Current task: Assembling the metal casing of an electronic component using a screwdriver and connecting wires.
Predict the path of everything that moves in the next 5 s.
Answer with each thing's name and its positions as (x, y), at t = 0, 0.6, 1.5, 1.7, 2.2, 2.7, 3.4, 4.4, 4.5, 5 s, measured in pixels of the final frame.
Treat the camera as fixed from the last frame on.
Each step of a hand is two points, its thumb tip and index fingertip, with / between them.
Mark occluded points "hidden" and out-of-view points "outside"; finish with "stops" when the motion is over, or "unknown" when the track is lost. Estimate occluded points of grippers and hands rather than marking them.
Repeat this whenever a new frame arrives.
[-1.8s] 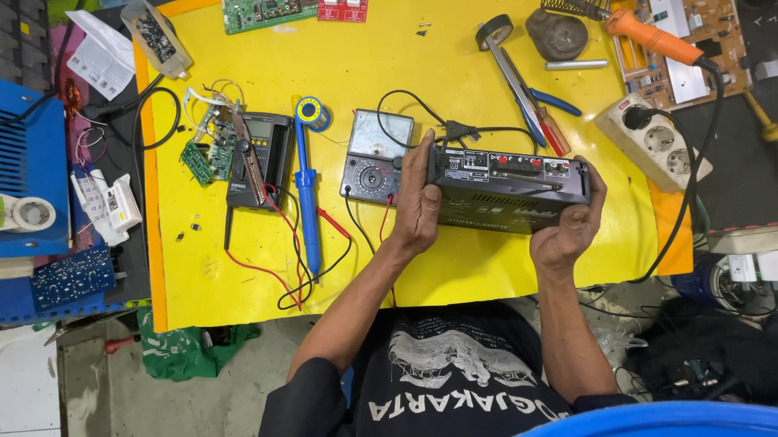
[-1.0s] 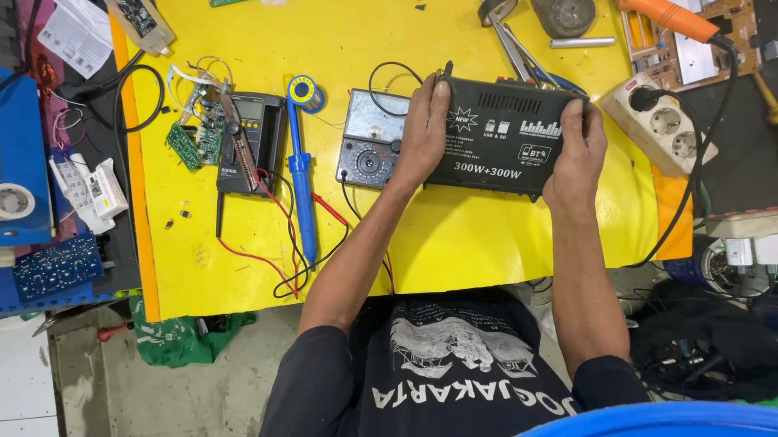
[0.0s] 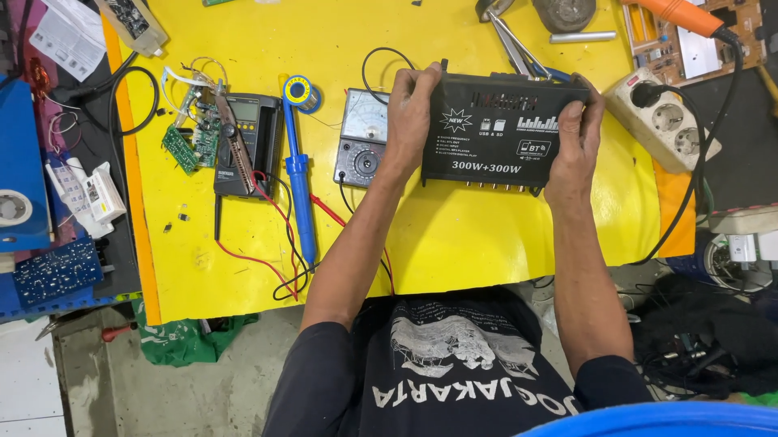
black metal amplifier: (498, 131) (505, 136) (505, 151) (504, 158) (500, 160) (501, 156) (500, 150) (504, 153) (504, 157) (498, 144)
left hand: (435, 66)/(430, 85) (437, 94)/(435, 87) (436, 134)/(433, 109) (433, 135)/(431, 111) (429, 128)/(427, 102) (429, 151)/(426, 108) (428, 142)/(436, 108) (455, 128)/(446, 109) (456, 128)/(444, 111) (418, 126)/(424, 105)
right hand: (577, 103)/(577, 82) (594, 100)/(589, 95) (588, 130)/(599, 117) (589, 131)/(597, 116) (586, 131)/(594, 118) (585, 125)/(586, 114) (583, 115)/(567, 98) (576, 112)/(564, 85) (575, 110)/(562, 85) (576, 114)/(548, 120)

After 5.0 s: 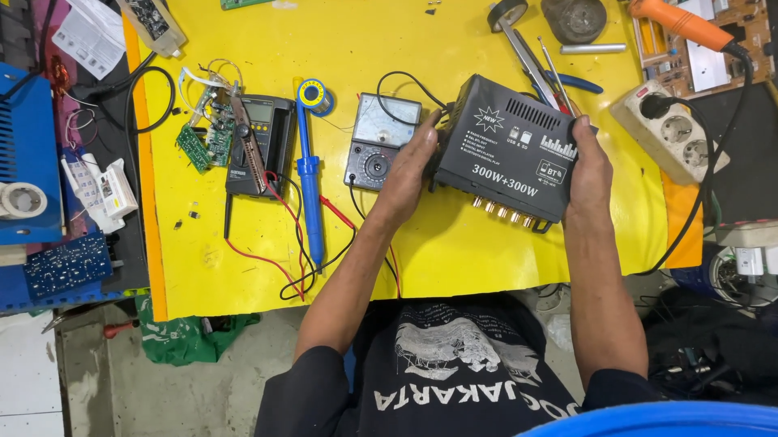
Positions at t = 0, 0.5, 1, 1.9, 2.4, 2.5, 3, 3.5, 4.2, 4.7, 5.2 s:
black metal amplifier: (508, 151) (503, 150) (501, 151) (507, 156) (506, 161) (502, 161) (495, 144) (504, 153) (490, 146) (494, 146) (486, 132)
left hand: (430, 130)/(436, 111) (457, 156)/(424, 139) (454, 162)/(427, 141) (493, 192)/(442, 137) (485, 188)/(447, 153) (475, 178)/(441, 150) (461, 173)/(418, 147) (482, 210)/(433, 183) (451, 180)/(414, 149) (452, 167)/(417, 142) (412, 119)/(410, 120)
right hand: (586, 122)/(557, 128) (580, 148)/(555, 147) (559, 149)/(588, 127) (494, 147)/(555, 88) (492, 146)/(541, 80) (505, 128)/(533, 79) (609, 160)/(555, 128) (596, 118)/(542, 121) (597, 148)/(551, 135) (603, 146)/(551, 127) (576, 181)/(579, 140)

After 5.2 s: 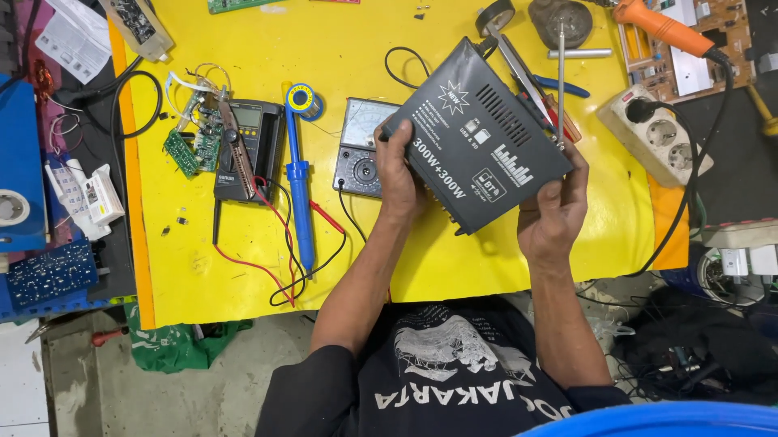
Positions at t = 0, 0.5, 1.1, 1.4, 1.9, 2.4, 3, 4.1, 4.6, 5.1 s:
black metal amplifier: (474, 136) (463, 148) (523, 163) (515, 152) (542, 201) (460, 192) (435, 150) (428, 144) stops
analog multimeter: (365, 147) (365, 147) (341, 153) (316, 149) stops
blue soldering iron: (299, 186) (299, 186) (299, 186) (282, 184) stops
black power cord with plug: (407, 66) (407, 66) (407, 66) (407, 66) (470, 112) (375, 53) (392, 53) (394, 54) (407, 66) (407, 66)
left hand: (401, 123)/(399, 124) (410, 93)/(419, 90) (414, 153)/(417, 123) (382, 134)/(387, 111) (468, 125)/(469, 107) (355, 10)/(335, 12) (447, 87)/(466, 15) (490, 69)/(470, 57) (452, 228)/(457, 207) (474, 325)/(476, 305)
right hand: (563, 185)/(566, 144) (535, 202)/(515, 157) (559, 196)/(552, 178) (546, 188)/(539, 172) (592, 227)/(573, 199) (497, 218)/(490, 203) (446, 174)/(436, 170) (542, 241)/(530, 230) (646, 295)/(621, 303) (524, 278)/(525, 262)

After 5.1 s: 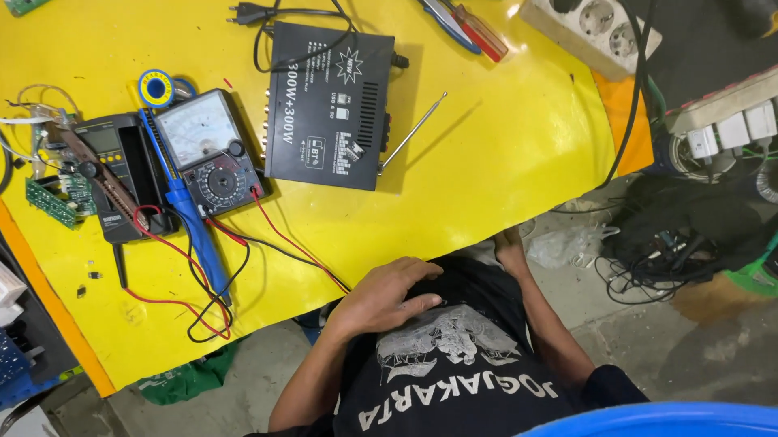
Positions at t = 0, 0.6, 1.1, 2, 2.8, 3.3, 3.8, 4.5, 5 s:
black cable with stripped ends: hidden (460, 274) (468, 297) (461, 195) (438, 219) (450, 221) (475, 192) (460, 148) (448, 167)
left hand: (439, 299)/(440, 273) (425, 303)/(420, 286) (431, 325)/(428, 314) (518, 325)/(524, 309) (438, 199)/(432, 194) (427, 197)/(426, 202) (401, 148)/(362, 96) (381, 145)/(366, 92) (419, 164)/(421, 158)
right hand: (493, 218)/(491, 199) (532, 259)/(524, 263) (581, 258)/(576, 239) (468, 217)/(449, 217) (437, 249)/(429, 213) (444, 216)/(435, 214) (467, 178)/(455, 180) (437, 136)/(432, 131) (432, 159)/(424, 162)

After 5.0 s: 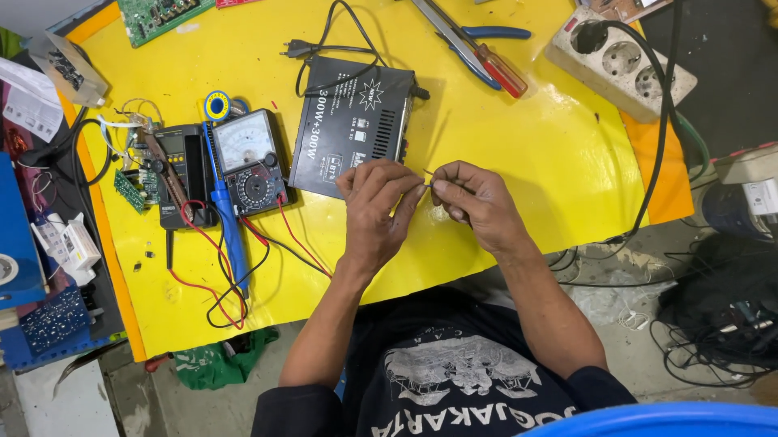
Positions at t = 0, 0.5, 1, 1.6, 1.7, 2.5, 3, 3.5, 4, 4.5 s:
black cable with stripped ends: (452, 192) (439, 204) (467, 192) (462, 193) (459, 192) (444, 207) (434, 224) (434, 228) (449, 216) (448, 202)
left hand: (423, 186)/(425, 180) (411, 185)/(408, 192) (348, 158)/(342, 160) (392, 200)/(317, 192) (393, 207)/(319, 195) (396, 213)/(364, 187) (401, 213)/(400, 210) (404, 212)/(407, 218) (391, 208)/(372, 204) (397, 175)/(350, 150)
right hand: (437, 183)/(432, 185) (428, 201)/(427, 199) (445, 165)/(447, 164) (419, 101)/(422, 100) (411, 95)/(413, 92) (423, 192)/(421, 188) (423, 213)/(421, 210) (422, 221)/(424, 216) (423, 198)/(429, 199) (419, 168)/(424, 163)

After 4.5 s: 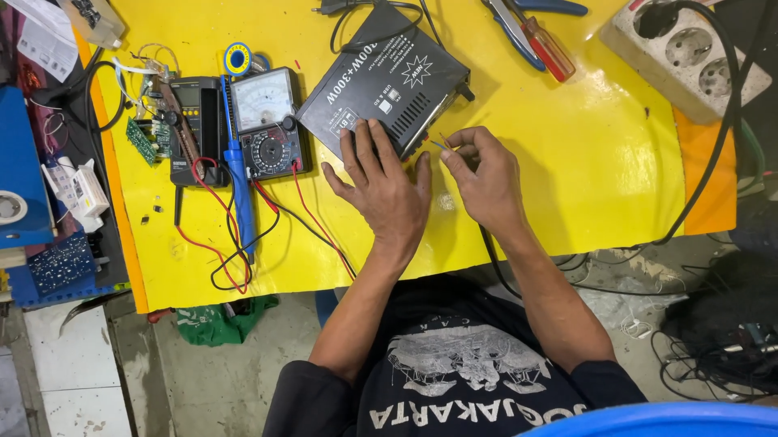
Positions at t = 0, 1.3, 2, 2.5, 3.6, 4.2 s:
black cable with stripped ends: (472, 188) (461, 186) (457, 185) (454, 182) (450, 187) (450, 188)
left hand: (420, 154)/(376, 122) (411, 144)/(371, 113) (410, 142)/(373, 115) (413, 141)/(375, 115) stops
right hand: (446, 149)/(451, 144) (437, 151)/(445, 154) (430, 158)/(439, 160) (429, 155)/(436, 157) (436, 146)/(436, 141) (436, 146)/(434, 141)

